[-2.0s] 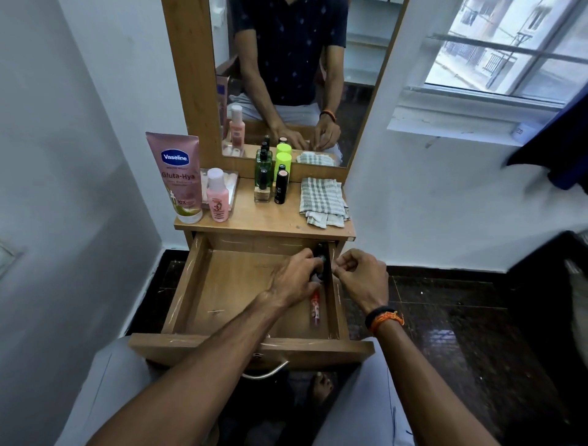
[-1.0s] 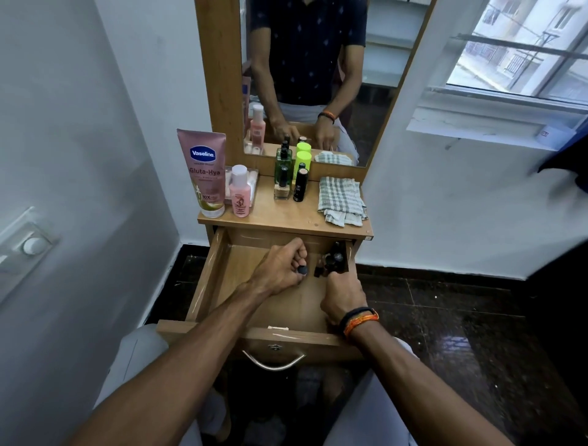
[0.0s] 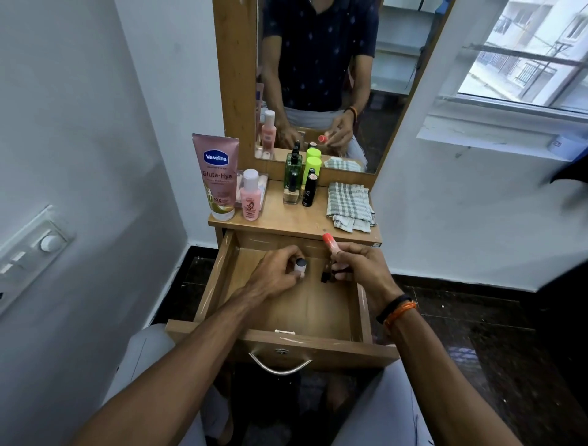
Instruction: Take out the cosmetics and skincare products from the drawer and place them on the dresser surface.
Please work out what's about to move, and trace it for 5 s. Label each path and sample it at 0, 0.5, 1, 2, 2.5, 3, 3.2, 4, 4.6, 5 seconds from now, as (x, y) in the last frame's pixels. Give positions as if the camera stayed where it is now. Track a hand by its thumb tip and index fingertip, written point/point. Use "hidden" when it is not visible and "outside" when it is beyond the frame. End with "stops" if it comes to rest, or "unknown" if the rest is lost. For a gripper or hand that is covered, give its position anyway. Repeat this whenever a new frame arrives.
small glass bottle with silver cap: (300, 269) (295, 214) (293, 205) (292, 197) stops
pink lip balm tube with red cap: (332, 246) (333, 206) (315, 199) (310, 193) stops
small glass bottle with dark grey cap: hidden hidden hidden hidden hidden hidden hidden (332, 266) (332, 265) (320, 262)
left hand: (303, 274)/(304, 262) (297, 216)/(297, 199) (294, 209)/(294, 193) (291, 198)/(291, 181) (291, 199)/(291, 181) (293, 204)/(285, 181) (295, 205)/(283, 179) (329, 274)/(324, 263) (336, 272)/(333, 261) (324, 269)/(321, 262)
right hand: (335, 253)/(329, 250) (322, 205)/(341, 194) (315, 198)/(321, 187) (306, 198)/(319, 187) (305, 200)/(318, 187) (304, 204)/(321, 190) (319, 203)/(331, 194) (349, 263)/(350, 256) (345, 266)/(349, 257) (344, 270)/(351, 265)

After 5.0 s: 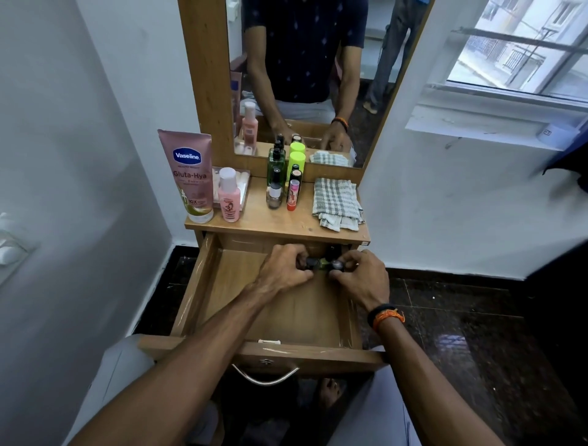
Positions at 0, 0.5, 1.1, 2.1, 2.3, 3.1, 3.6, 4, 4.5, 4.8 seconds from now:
small glass bottle with dark grey cap: (306, 263) (286, 232) (270, 202) stops
slim glass vial with grey cap: (337, 265) (329, 237) (293, 204) (288, 201) stops
left hand: (310, 271)/(307, 263) (296, 240)/(288, 229) (286, 210)/(276, 201) (285, 209)/(272, 202) (285, 207)/(271, 202) (280, 210)/(268, 204) (293, 258)/(290, 259) (307, 276)/(297, 269) (308, 273)/(297, 266) (308, 264)/(301, 262)
right hand: (331, 271)/(339, 265) (330, 233)/(337, 227) (294, 204)/(304, 195) (290, 206)/(300, 199) (289, 205)/(300, 198) (293, 210)/(307, 202) (335, 248)/(339, 248) (333, 253)/(337, 249) (327, 247)/(335, 249) (325, 252)/(334, 248)

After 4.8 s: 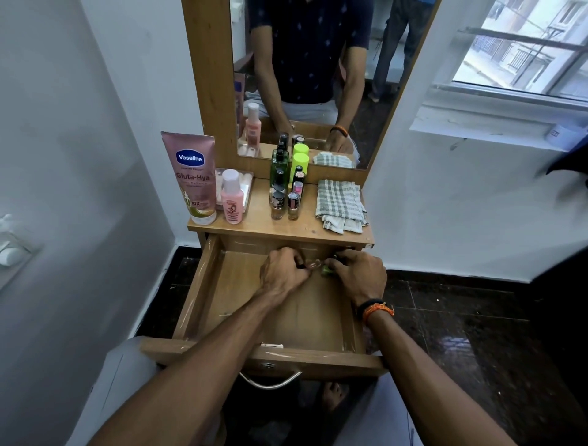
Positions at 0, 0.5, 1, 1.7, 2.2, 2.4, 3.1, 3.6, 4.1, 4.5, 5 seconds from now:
brown nail polish bottle with black cap: (311, 266) (303, 249) (272, 224) (276, 216) stops
green nail polish bottle with black cap: (329, 269) (325, 269) (310, 235) (294, 221) (295, 217) stops
left hand: (311, 266)/(305, 265) (306, 251)/(298, 247) (283, 226)/(277, 223) (281, 219)/(275, 215) (281, 222)/(276, 217) (279, 221)/(275, 217) (279, 220)/(273, 217) (280, 220)/(273, 218) (275, 226)/(269, 222) (284, 241)/(276, 240) (290, 250)/(285, 249)
right hand: (329, 255)/(338, 251) (324, 257)/(334, 254) (309, 216)/(318, 217) (290, 207)/(303, 204) (297, 227)/(305, 215) (296, 227)/(304, 213) (295, 226)/(303, 211) (296, 225)/(304, 210) (296, 227)/(304, 211) (329, 215)/(337, 204) (329, 209)/(335, 201)

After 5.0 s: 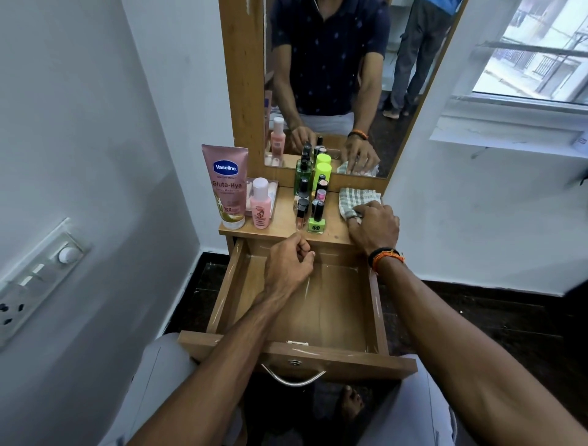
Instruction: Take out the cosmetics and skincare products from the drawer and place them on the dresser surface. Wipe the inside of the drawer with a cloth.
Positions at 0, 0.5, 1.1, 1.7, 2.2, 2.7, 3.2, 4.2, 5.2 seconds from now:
green and white checked cloth: (358, 204) (366, 232) (307, 277) (300, 302) (251, 321) (246, 302) (265, 290) (328, 296) (328, 261)
left hand: (314, 254)/(309, 252) (290, 266)/(289, 266) (255, 298)/(239, 271) (248, 303)/(226, 270) (222, 306)/(228, 281) (217, 305)/(229, 285) (219, 312)/(227, 280) (223, 317)/(225, 277) (223, 313)/(227, 290)
right hand: (351, 216)/(356, 208) (381, 214)/(378, 220) (308, 278)/(315, 268) (296, 315)/(295, 282) (269, 343)/(247, 323) (245, 316)/(238, 294) (270, 305)/(264, 280) (328, 306)/(338, 277) (337, 255)/(349, 264)

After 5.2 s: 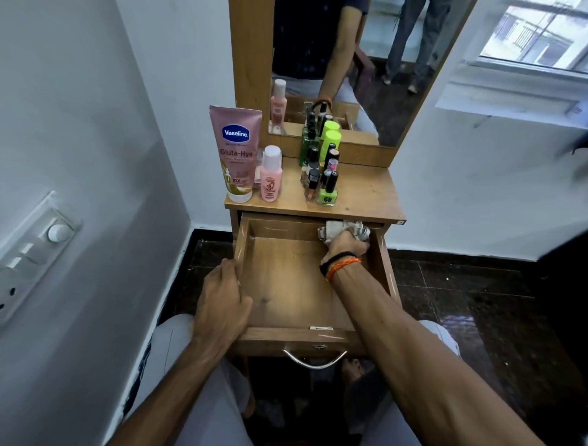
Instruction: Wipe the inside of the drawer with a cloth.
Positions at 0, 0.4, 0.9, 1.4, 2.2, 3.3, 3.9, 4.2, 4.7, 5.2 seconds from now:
green and white checked cloth: (343, 233) (261, 222) (321, 233) (265, 241) (250, 268) (248, 291) (269, 298) (256, 309) (350, 303) (366, 313)
left hand: (238, 288)/(239, 265) (235, 290)/(241, 267) (237, 292)/(240, 262) (229, 287)/(235, 257) (223, 290)/(236, 259) (218, 284)/(228, 259) (222, 282)/(227, 259) (219, 281)/(226, 258) (234, 280)/(234, 252) (249, 285)/(244, 260)
right hand: (347, 227)/(357, 235) (259, 222)/(259, 219) (321, 235)/(320, 232) (266, 242)/(265, 237) (254, 267)/(249, 261) (238, 272)/(236, 281) (277, 299)/(258, 296) (258, 308)/(255, 311) (348, 290)/(334, 294) (367, 320)/(354, 324)

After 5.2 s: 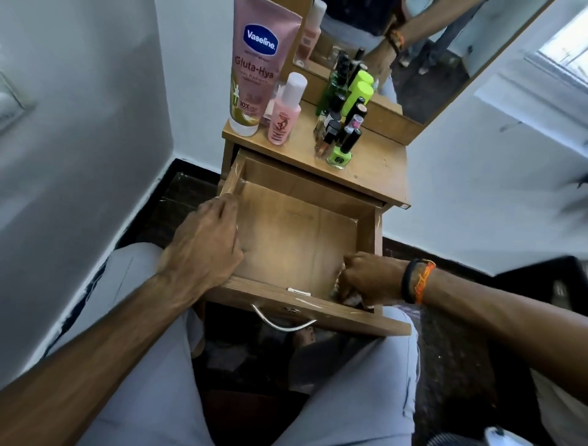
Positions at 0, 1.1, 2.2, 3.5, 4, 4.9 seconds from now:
green and white checked cloth: (345, 289) (357, 294) (359, 224) (354, 295) (370, 283) (376, 241)
right hand: (345, 296)/(330, 296) (361, 299)/(362, 300) (350, 254)/(349, 228) (354, 288)/(339, 302) (364, 303)/(351, 294) (362, 258)/(366, 229)

